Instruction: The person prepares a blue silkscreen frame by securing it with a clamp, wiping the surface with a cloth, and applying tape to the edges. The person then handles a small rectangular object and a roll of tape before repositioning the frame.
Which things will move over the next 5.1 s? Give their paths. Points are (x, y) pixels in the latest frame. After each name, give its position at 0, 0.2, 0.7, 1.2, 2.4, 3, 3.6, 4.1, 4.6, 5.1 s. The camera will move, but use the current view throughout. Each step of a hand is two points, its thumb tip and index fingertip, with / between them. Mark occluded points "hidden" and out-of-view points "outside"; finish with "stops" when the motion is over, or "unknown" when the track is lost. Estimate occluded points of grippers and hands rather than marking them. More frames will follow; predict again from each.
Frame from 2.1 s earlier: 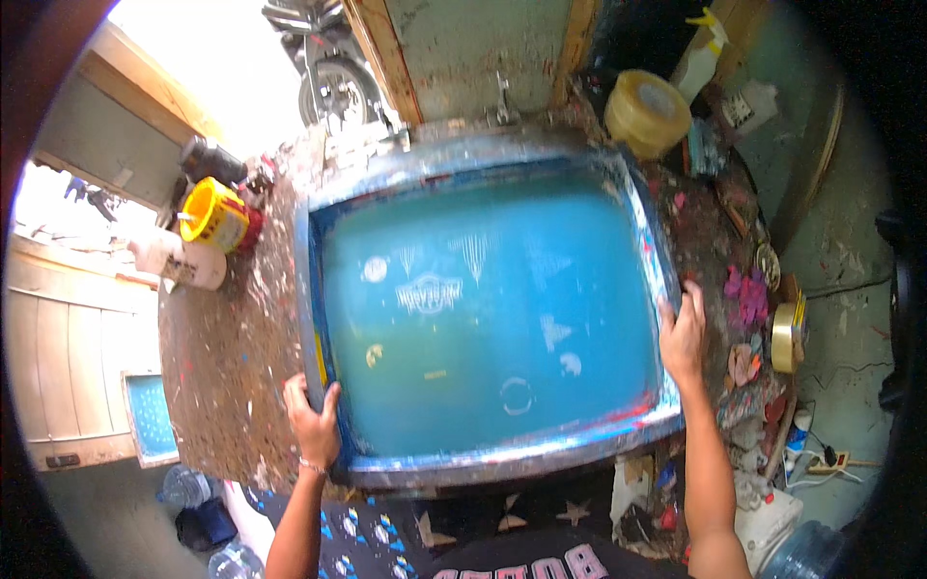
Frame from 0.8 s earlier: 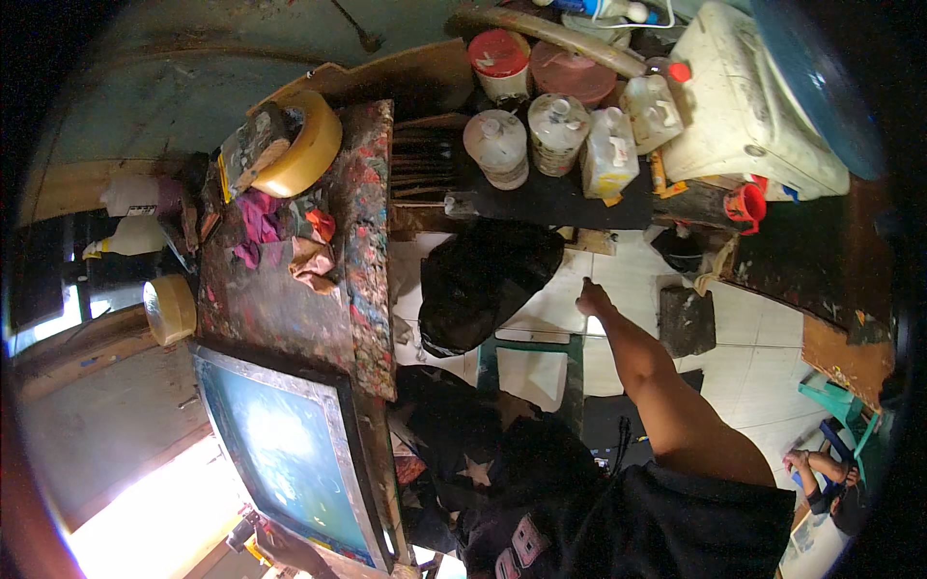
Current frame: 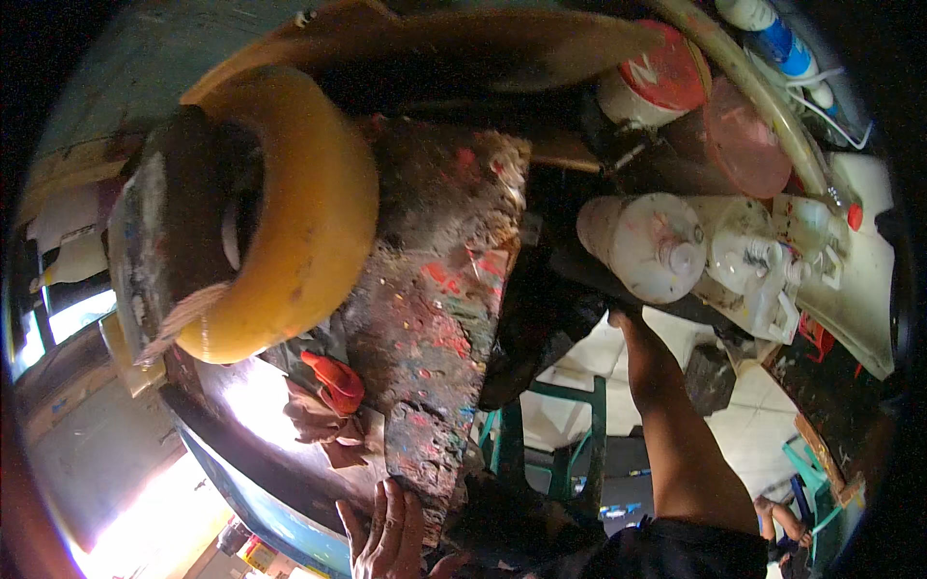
blue silkscreen frame: (261, 507) (261, 507) (261, 507) (305, 504) (313, 505) stops
notched wooden block: hidden hidden (666, 384) (642, 478) (208, 472) (215, 438) (215, 428) (216, 431) (216, 437) (208, 442)
metal hinge clamp: (171, 433) (171, 433) (171, 433) (171, 433) (171, 433) (171, 433) (171, 401) (171, 400) (173, 408) (171, 413)
left hand: (469, 551)/(409, 488) (465, 544)/(418, 488) (459, 565)/(400, 545) (403, 564)/(371, 563) (224, 507)/(226, 496) (227, 465)/(227, 464) (210, 453)/(214, 461) (210, 460)/(207, 457) (246, 469)/(204, 460) (229, 471)/(207, 462)
right hand: (610, 305)/(613, 291) (620, 308)/(620, 293) (660, 380)/(664, 372) (673, 516)/(688, 509) (206, 458)/(202, 460) (218, 440)/(212, 443) (187, 407)/(176, 382) (185, 411)/(177, 389) (212, 425)/(170, 389) (203, 431)/(168, 405)

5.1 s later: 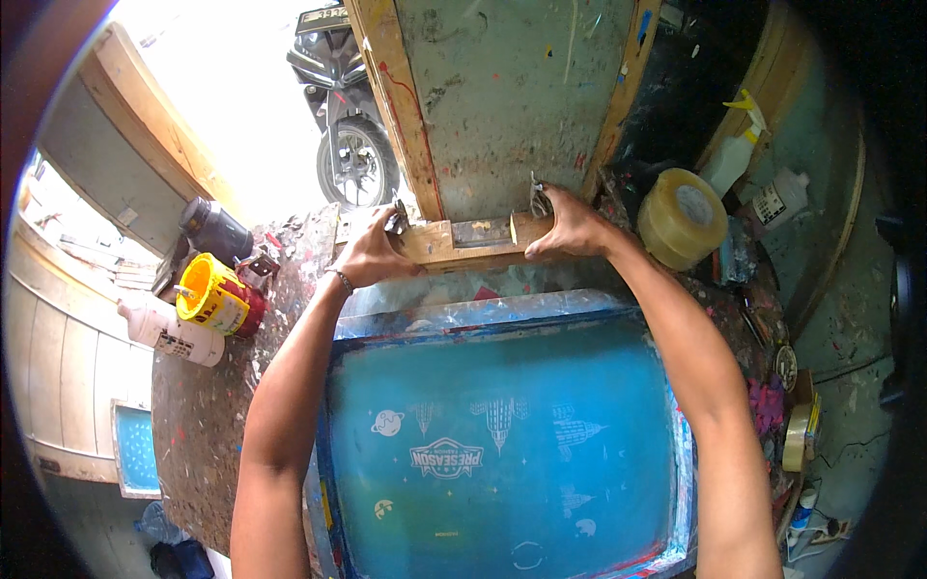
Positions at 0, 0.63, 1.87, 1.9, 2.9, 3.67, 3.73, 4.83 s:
notched wooden block: (478, 245) (478, 241) (462, 243) (461, 243) (454, 242) (460, 233) (462, 233) hidden
metal hinge clamp: (397, 221) (403, 219) (407, 217) (408, 217) (413, 211) (400, 208) (401, 212) hidden
left hand: (418, 270)/(399, 215) (421, 263)/(395, 215) (421, 258)/(418, 226) (421, 256)/(419, 224) (423, 250)/(422, 247) (433, 250)/(429, 252) (433, 246)/(430, 248) (431, 240)/(430, 235)
right hand: (528, 258)/(528, 184) (525, 242)/(545, 197) (412, 207)/(405, 209) (413, 209)/(410, 210) (406, 190)/(416, 199) (409, 247)/(417, 225) (415, 263)/(422, 242) (397, 190)/(404, 182)

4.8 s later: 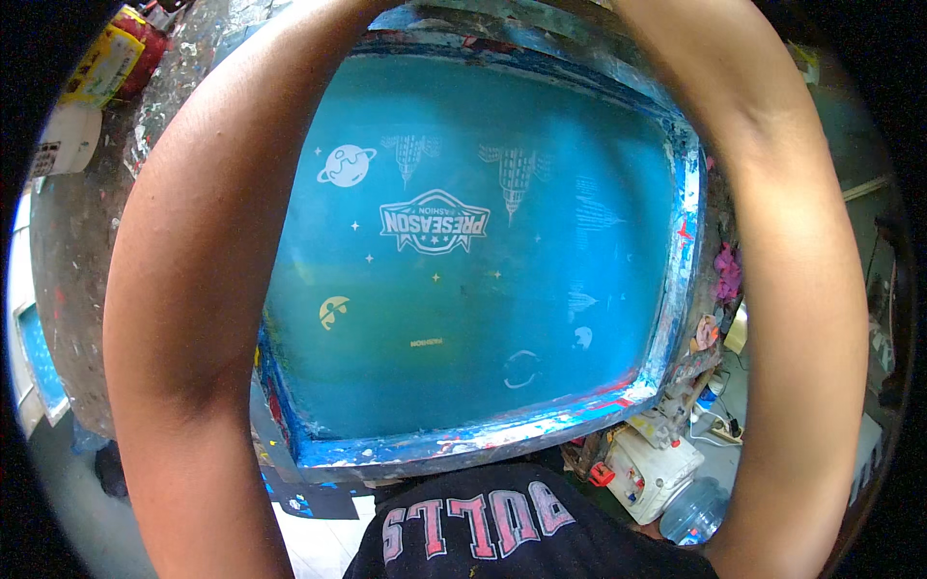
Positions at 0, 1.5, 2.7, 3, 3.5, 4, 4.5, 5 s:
left hand: outside outside (239, 376)/(220, 345) (573, 53)/(570, 13) (606, 11)/outside (593, 9)/outside (593, 23)/outside (592, 27)/outside

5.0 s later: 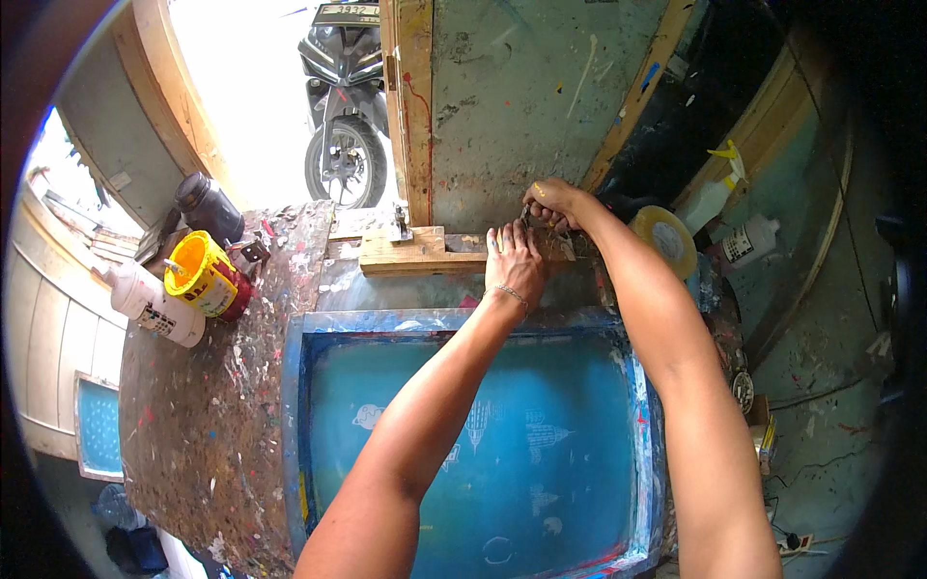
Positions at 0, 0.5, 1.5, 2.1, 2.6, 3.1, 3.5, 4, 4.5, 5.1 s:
left hand: (543, 266)/(524, 227) (542, 254)/(533, 231) (538, 308)/(537, 264) (234, 519)/(216, 501) (251, 522)/(228, 506) (243, 525)/(226, 507) (247, 524)/(228, 507) (261, 523)/(238, 504) (278, 528)/(246, 502) (274, 526)/(247, 502)
right hand: (522, 204)/(528, 220) (536, 193)/(541, 205) (531, 201)/(546, 201) (533, 209)/(539, 204) (520, 213)/(521, 205) (524, 225)/(535, 210) (513, 217)/(541, 218) (527, 202)/(551, 215) (515, 190)/(547, 192) (425, 189)/(458, 187)

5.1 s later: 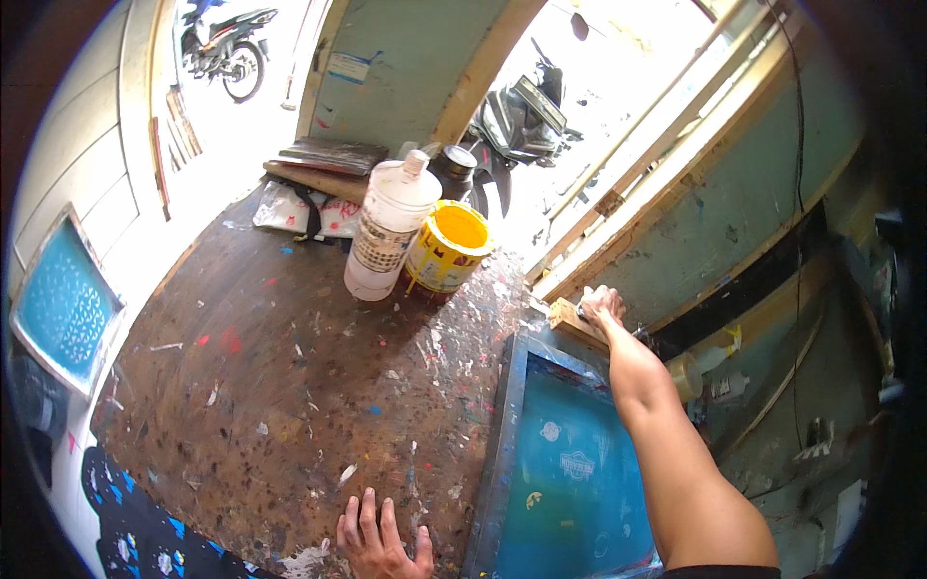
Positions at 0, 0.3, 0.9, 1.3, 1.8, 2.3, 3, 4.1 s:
blue silkscreen frame: (579, 470) (579, 470) (549, 481) (572, 469) (576, 456) (579, 460) (593, 460) (593, 460)
left hand: (422, 531)/(386, 501) (419, 534)/(383, 503) (448, 516)/(416, 477) (441, 490)/(421, 439) (455, 465)/(428, 415) (453, 463)/(430, 418) (557, 511)/(562, 476) (570, 519)/(567, 494)
right hand: (585, 288)/(597, 296) (584, 289)/(591, 299) (655, 501)/(669, 489) (653, 491)/(663, 478) (649, 475)/(659, 463) (653, 474)/(661, 463) (692, 534)/(689, 531) (728, 539)/(732, 537)

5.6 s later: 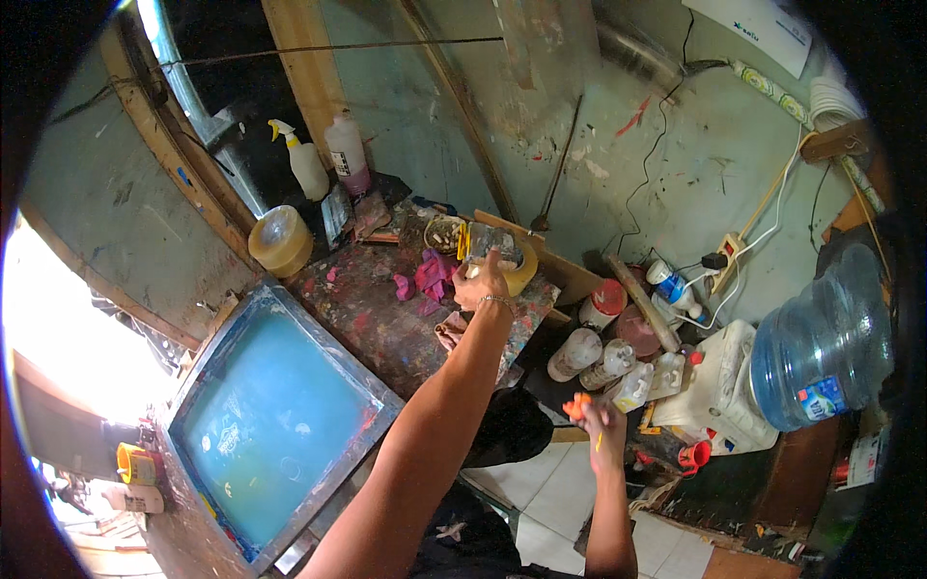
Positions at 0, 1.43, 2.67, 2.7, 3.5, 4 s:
small yellow-edged squeegee: (490, 243) (519, 355) (511, 370) stops
small orange cloth: (578, 407) (576, 402) (528, 353) (528, 354) (537, 363) (532, 368)
left hand: (493, 253)/(467, 268) (507, 351)/(505, 336) (491, 360)/(503, 345) stops
right hand: (585, 404)/(598, 417) (587, 395)/(584, 389) (532, 367)/(527, 353) (532, 371)/(527, 357) (536, 361)/(533, 355) (534, 380)/(530, 364)

